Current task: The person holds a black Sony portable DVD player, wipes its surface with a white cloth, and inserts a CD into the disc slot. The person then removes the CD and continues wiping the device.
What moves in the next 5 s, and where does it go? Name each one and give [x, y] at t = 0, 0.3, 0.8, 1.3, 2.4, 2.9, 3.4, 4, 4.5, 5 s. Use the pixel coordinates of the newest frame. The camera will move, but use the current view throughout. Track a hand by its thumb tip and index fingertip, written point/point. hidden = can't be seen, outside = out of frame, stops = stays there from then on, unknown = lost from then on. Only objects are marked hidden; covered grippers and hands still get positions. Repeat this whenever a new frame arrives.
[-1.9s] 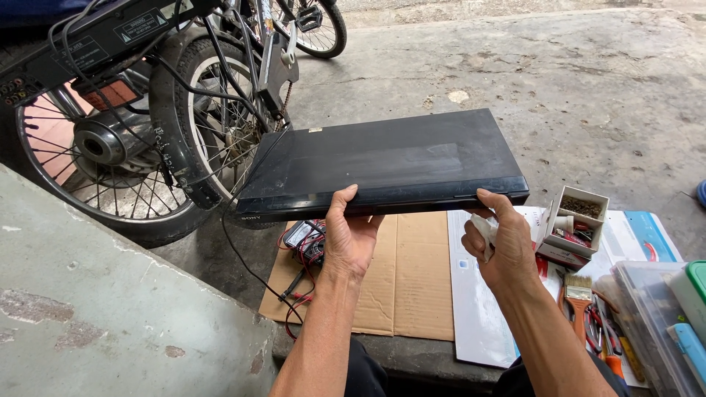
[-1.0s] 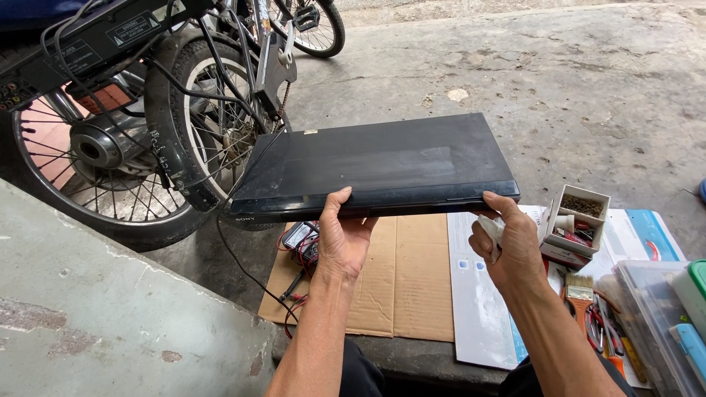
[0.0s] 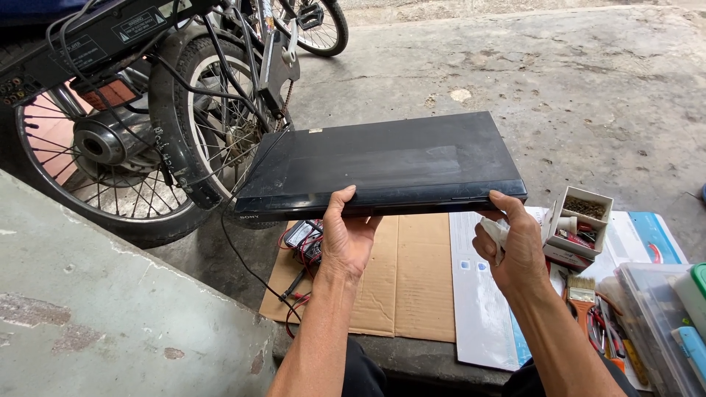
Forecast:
black Sony DVD player: [381, 168] [380, 168] [379, 168] [381, 169] [381, 169] [381, 170] [389, 170] [394, 169] [419, 264] [430, 295]
crumpled white cloth: [494, 235] [495, 235] [494, 235] [495, 236] [496, 235] [495, 235] [473, 237] [479, 240] [502, 343] [507, 376]
left hand: [357, 188]/[352, 183] [356, 188]/[351, 184] [356, 187]/[352, 184] [356, 188]/[352, 186] [356, 188]/[351, 187] [355, 189]/[351, 189] [363, 189]/[359, 188] [364, 190]/[360, 192] [395, 290]/[399, 285] [412, 318]/[410, 318]
right hand: [495, 198]/[483, 199] [495, 198]/[483, 199] [496, 198]/[482, 199] [496, 199]/[484, 199] [494, 199]/[480, 199] [494, 200]/[482, 199] [463, 199]/[462, 204] [471, 204]/[469, 209] [492, 305]/[505, 329] [497, 343]/[508, 359]

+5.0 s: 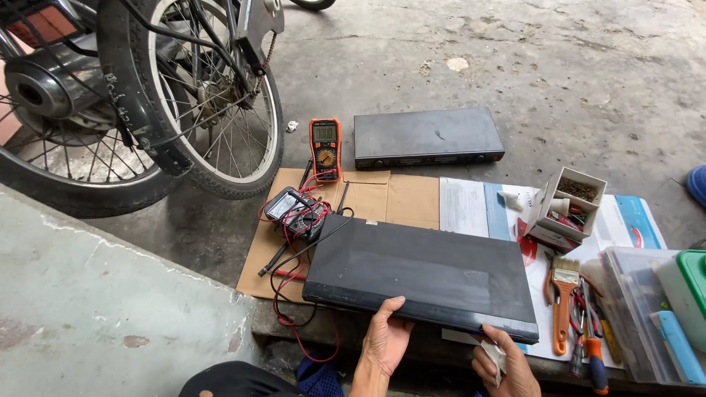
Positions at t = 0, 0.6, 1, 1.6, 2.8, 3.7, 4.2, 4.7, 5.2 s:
black Sony DVD player: [420, 276] [429, 280] [426, 261] [429, 257] [423, 259] stops
crumpled white cloth: [493, 356] [493, 357] [492, 341] [500, 329] [494, 317] stops
left hand: [403, 299]/[400, 299] [411, 300]/[408, 298] [392, 282]/[395, 278] [383, 299]/[395, 278] [383, 302]/[389, 283] stops
right hand: [485, 324]/[495, 340] [486, 324]/[491, 347] [498, 309]/[494, 323] [501, 290]/[500, 303] [491, 286]/[494, 295] stops

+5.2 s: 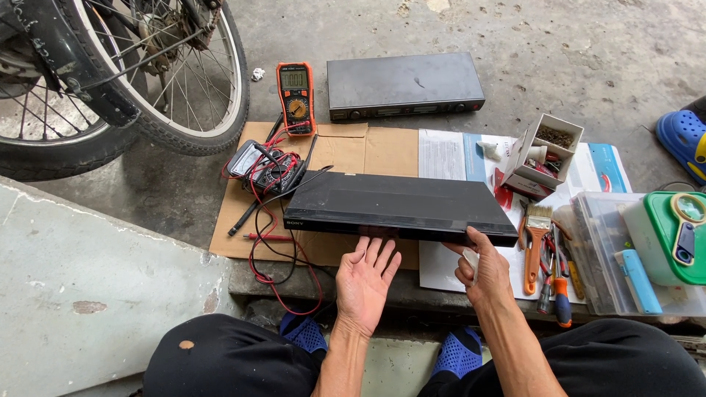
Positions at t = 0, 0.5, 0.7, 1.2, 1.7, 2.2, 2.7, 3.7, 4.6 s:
black Sony DVD player: [398, 206] [398, 207] [398, 207] [399, 207] [399, 207] [399, 207] [396, 225] stops
crumpled white cloth: [470, 259] [473, 266] [473, 266] [474, 268] [474, 268] [473, 269] [457, 289] [448, 284] [447, 288]
CD with pink printed label: hidden hidden hidden hidden hidden hidden [355, 272] [355, 272] [360, 288]
left hand: [358, 252]/[366, 235] [358, 252]/[366, 234] [359, 252]/[367, 234] [359, 252]/[366, 234] [360, 253]/[367, 233] [360, 254]/[370, 230] [353, 302]/[374, 286] [398, 322]/[410, 321] [384, 306]/[354, 302]
right hand: [468, 228]/[468, 240] [507, 229]/[459, 242] [508, 230]/[458, 242] [511, 232]/[458, 244] [512, 233]/[458, 242] [510, 233]/[460, 247] [490, 257]/[455, 273] [478, 257]/[457, 271] [472, 261]/[450, 271]

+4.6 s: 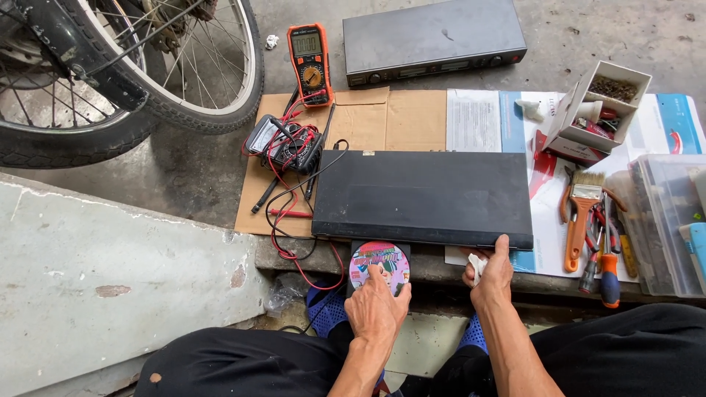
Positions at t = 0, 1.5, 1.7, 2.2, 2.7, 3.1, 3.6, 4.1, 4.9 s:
crumpled white cloth: [477, 266] [477, 268] [476, 264] [476, 263] [474, 264] [473, 264] [475, 263] [471, 269] [475, 241]
CD with pink printed label: [379, 269] [449, 340] [445, 341] [417, 284] [407, 285] [390, 270] [387, 272] [418, 247] [427, 258]
left hand: [409, 284]/[377, 279] [401, 337]/[385, 342] [399, 338]/[387, 334] [351, 275]/[390, 264] [348, 269]/[393, 263] [349, 265]/[383, 255] [411, 295]/[385, 289] [389, 250]/[411, 254] [392, 262]/[421, 262]
right hand: [505, 238]/[480, 249] [507, 241]/[473, 271] [505, 237]/[472, 262] [506, 236]/[482, 249] [502, 235]/[480, 248] [500, 236]/[478, 246] [502, 237]/[483, 246] [490, 246]/[465, 244] [474, 239]/[478, 235]

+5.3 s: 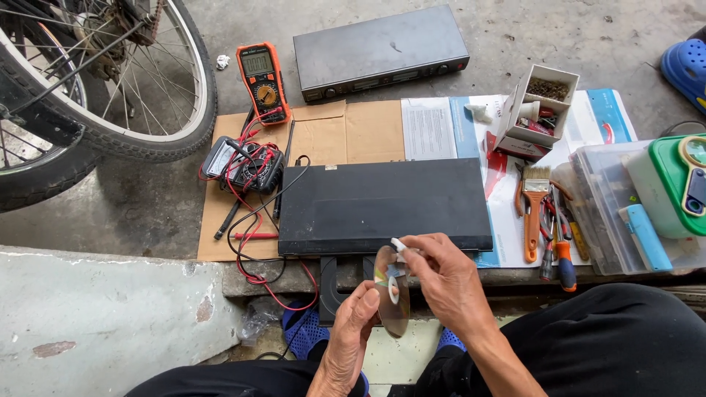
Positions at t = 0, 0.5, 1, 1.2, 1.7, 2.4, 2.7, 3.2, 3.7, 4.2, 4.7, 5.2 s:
crumpled white cloth: [398, 247] [371, 281] [391, 296] [399, 273] [374, 256] [389, 306] [388, 266] [404, 292] [398, 270] [431, 274] [439, 279] [436, 279]
CD with pink printed label: [393, 290] [382, 289] [371, 275] [377, 281] [388, 294] [387, 280] [398, 293] [394, 283] [400, 292] [326, 274] [352, 284] [353, 283]
left hand: [377, 290]/[395, 287] [368, 285]/[390, 288] [344, 280]/[378, 266] [346, 284]/[381, 271] [367, 286]/[396, 282] [365, 282]/[390, 283] [383, 297]/[394, 304] [372, 287]/[390, 272] [386, 297]/[399, 303] [359, 287]/[328, 288] [379, 304]/[353, 296] [376, 301]/[354, 293]
right hand: [407, 254]/[398, 246] [385, 290]/[377, 287] [403, 303]/[398, 308] [410, 278]/[404, 279] [386, 263]/[380, 264] [398, 315]/[397, 319] [399, 274]/[396, 274] [410, 298]/[411, 304] [408, 277]/[407, 281] [437, 277]/[435, 282] [441, 273]/[437, 275] [439, 266]/[427, 267]

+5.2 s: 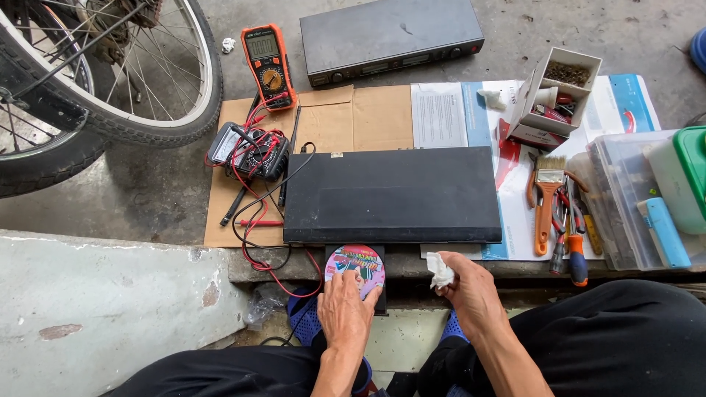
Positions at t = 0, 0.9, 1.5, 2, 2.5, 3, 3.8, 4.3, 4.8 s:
crumpled white cloth: [439, 270] [500, 278] [670, 218] [665, 215] hidden hidden hidden hidden hidden
left hand: [378, 290]/[357, 282] [418, 259]/[407, 236] [453, 237]/[437, 195] [454, 237]/[438, 194] [426, 241]/[420, 203] [283, 200]/[279, 176] [264, 226]/[257, 219] [253, 146]/[240, 167] [257, 188]/[256, 165]
right hand: [443, 257]/[430, 258] [495, 238]/[499, 246] [662, 162]/[682, 211] [660, 160]/[694, 214] [628, 177]/[691, 227] [546, 158]/[563, 172] [494, 190]/[501, 194] [488, 183]/[495, 190] [490, 185]/[494, 192]

